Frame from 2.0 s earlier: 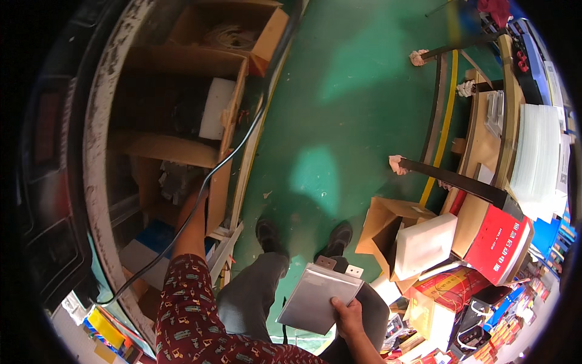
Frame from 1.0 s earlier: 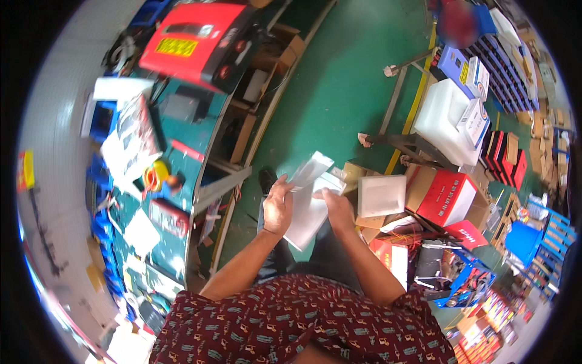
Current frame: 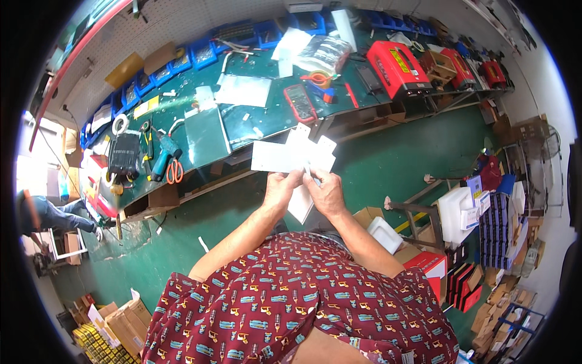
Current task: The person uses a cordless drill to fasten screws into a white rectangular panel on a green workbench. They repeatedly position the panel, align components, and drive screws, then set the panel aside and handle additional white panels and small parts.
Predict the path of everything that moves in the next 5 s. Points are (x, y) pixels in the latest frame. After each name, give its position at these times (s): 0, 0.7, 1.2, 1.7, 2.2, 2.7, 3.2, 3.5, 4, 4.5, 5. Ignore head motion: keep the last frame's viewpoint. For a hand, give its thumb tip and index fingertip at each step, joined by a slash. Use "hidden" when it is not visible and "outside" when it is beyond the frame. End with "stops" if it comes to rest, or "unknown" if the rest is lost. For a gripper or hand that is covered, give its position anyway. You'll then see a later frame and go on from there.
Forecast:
silver pouch battery cell: (306, 182) (276, 160) (271, 161) (252, 152) (244, 149) (265, 140) (265, 149) (264, 149) (263, 149) (262, 149) (257, 141)
long grey insulating sheet: (277, 157) (242, 142) (237, 143) (232, 133) (212, 127) (195, 106) (229, 105) (228, 104) (227, 104) (225, 105) (229, 97)
left hand: (299, 168)/(302, 166) (268, 145)/(269, 142) (262, 146)/(261, 142) (248, 136)/(248, 132) (229, 134)/(234, 132) (199, 114)/(201, 118) (225, 119)/(233, 122) (224, 118)/(234, 122) (223, 118)/(233, 122) (235, 134)/(237, 119) (235, 118)/(237, 113)
right hand: (305, 175)/(307, 170) (281, 143)/(278, 151) (275, 142)/(277, 152) (253, 140)/(257, 140) (250, 131)/(257, 139) (271, 130)/(269, 128) (272, 135)/(268, 135) (272, 135)/(267, 135) (271, 135)/(267, 135) (271, 136)/(266, 135) (268, 128)/(263, 126)

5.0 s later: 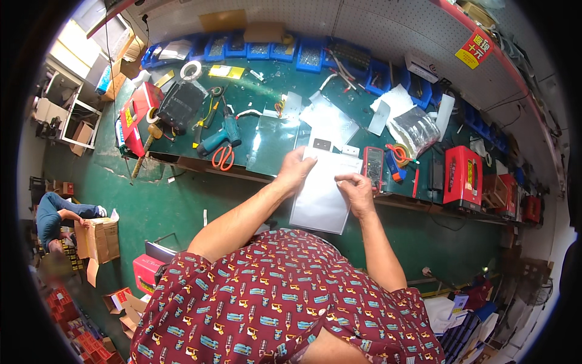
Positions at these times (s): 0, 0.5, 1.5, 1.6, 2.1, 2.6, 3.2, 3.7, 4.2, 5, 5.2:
silver pouch battery cell: (324, 190) (325, 194) (257, 165) (253, 163) (256, 162) (261, 162) (263, 154) (272, 155) stops
long grey insulating sheet: (323, 133) (329, 138) (246, 115) (243, 114) (251, 116) (256, 116) (260, 108) (269, 110) stops
left hand: (317, 158)/(320, 152) (323, 165)/(326, 160) (246, 145)/(247, 137) (242, 143)/(244, 136) (247, 142)/(249, 136) (253, 142)/(254, 137) (255, 137)/(257, 132) (266, 137)/(268, 131) stops
right hand: (340, 184)/(336, 179) (340, 186)/(338, 183) (297, 145)/(297, 142) (293, 139)/(296, 135) (287, 131)/(288, 123) (289, 130)/(288, 124) (291, 121)/(292, 121) (291, 116)/(292, 117) stops

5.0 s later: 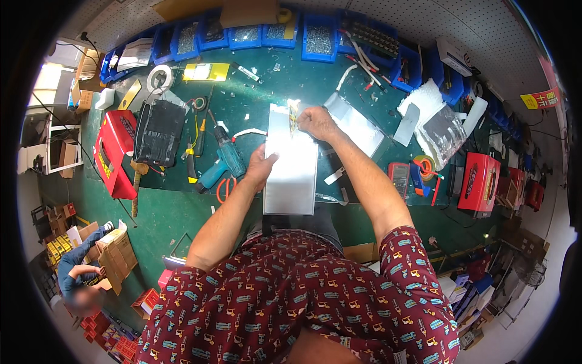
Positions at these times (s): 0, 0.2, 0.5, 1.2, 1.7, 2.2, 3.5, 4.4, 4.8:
left hand: (279, 153)/(278, 144) (278, 154)/(278, 144) (279, 153)/(278, 144) (277, 154)/(272, 149) (296, 170)/(296, 150) (299, 168)/(299, 143) (297, 166)/(300, 141) (292, 142)/(295, 139) (289, 141)/(297, 132)
right hand: (301, 127)/(301, 125) (301, 127)/(301, 125) (301, 127)/(301, 125) (302, 130)/(301, 126) (302, 129)/(301, 124) (300, 129)/(298, 124) (310, 141)/(310, 135) (305, 141)/(305, 140) (309, 140)/(307, 135)

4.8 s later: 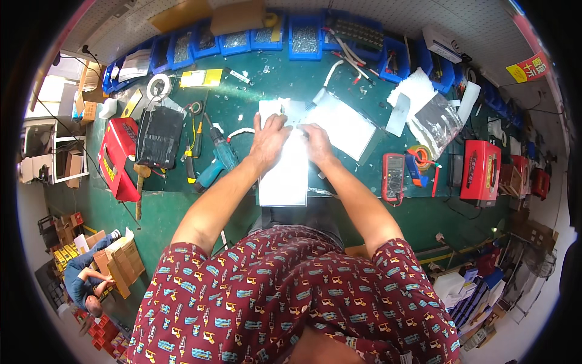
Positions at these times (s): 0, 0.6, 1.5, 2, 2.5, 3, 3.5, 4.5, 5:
left hand: (282, 138)/(289, 129) (260, 193)/(261, 187) (265, 189)/(266, 182) (275, 189)/(277, 182) (273, 192)/(275, 185) (272, 192)/(274, 186) (273, 192)/(274, 186) (281, 145)/(276, 132) (281, 141)/(280, 139)
right hand: (301, 137)/(299, 132) (334, 181)/(339, 176) (334, 165)/(340, 160) (302, 139)/(304, 133) (297, 136)/(300, 132) (301, 138)/(300, 132) (301, 138)/(301, 131) (291, 141)/(295, 141) (293, 142)/(296, 142)

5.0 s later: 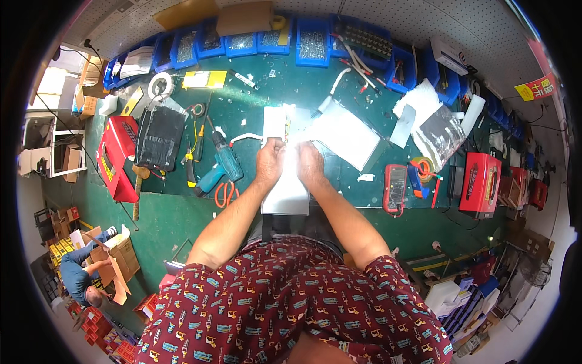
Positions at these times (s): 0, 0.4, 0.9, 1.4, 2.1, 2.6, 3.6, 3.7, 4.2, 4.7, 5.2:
thin coloured wires with white connector: (288, 122) (288, 122) (288, 122) (288, 122) (288, 122) (288, 122) (292, 112) (291, 111) (294, 111) (289, 122) (286, 124)
left hand: (284, 148)/(282, 146) (284, 153)/(282, 151) (288, 158)/(285, 158) (284, 170)/(282, 169) (281, 188)/(279, 185) (280, 190)/(278, 187) (279, 194)/(277, 192) (278, 195)/(277, 193) (280, 196)/(278, 194) (274, 181)/(270, 178) (276, 158)/(275, 158)
right hand: (296, 149)/(299, 149) (296, 151)/(299, 150) (300, 152)/(304, 152) (299, 155)/(302, 154) (294, 155)/(298, 153) (299, 142)/(302, 141) (292, 108)/(290, 107) (293, 108)/(290, 107) (296, 108)/(292, 107) (317, 116)/(317, 114) (306, 159)/(307, 155)

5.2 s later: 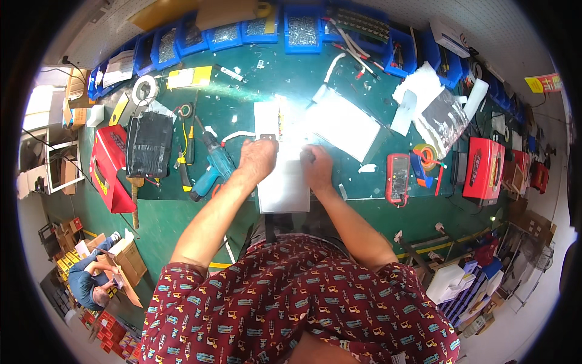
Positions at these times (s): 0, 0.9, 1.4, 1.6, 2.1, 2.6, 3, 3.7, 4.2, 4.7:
left hand: (273, 155)/(271, 153) (281, 142)/(281, 138) (284, 141)/(284, 138) (283, 139)/(282, 137) (284, 139)/(282, 137) (284, 139)/(282, 137) (285, 136)/(282, 135) (286, 136)/(284, 134) (217, 185)/(206, 159) (214, 186)/(198, 162)
right hand: (303, 153)/(305, 149) (353, 180)/(354, 176) (337, 168)/(340, 168) (321, 153)/(324, 151) (296, 135)/(299, 134) (297, 138)/(298, 133) (296, 139)/(297, 135) (297, 140)/(298, 135) (299, 138)/(299, 133) (299, 139)/(294, 135)

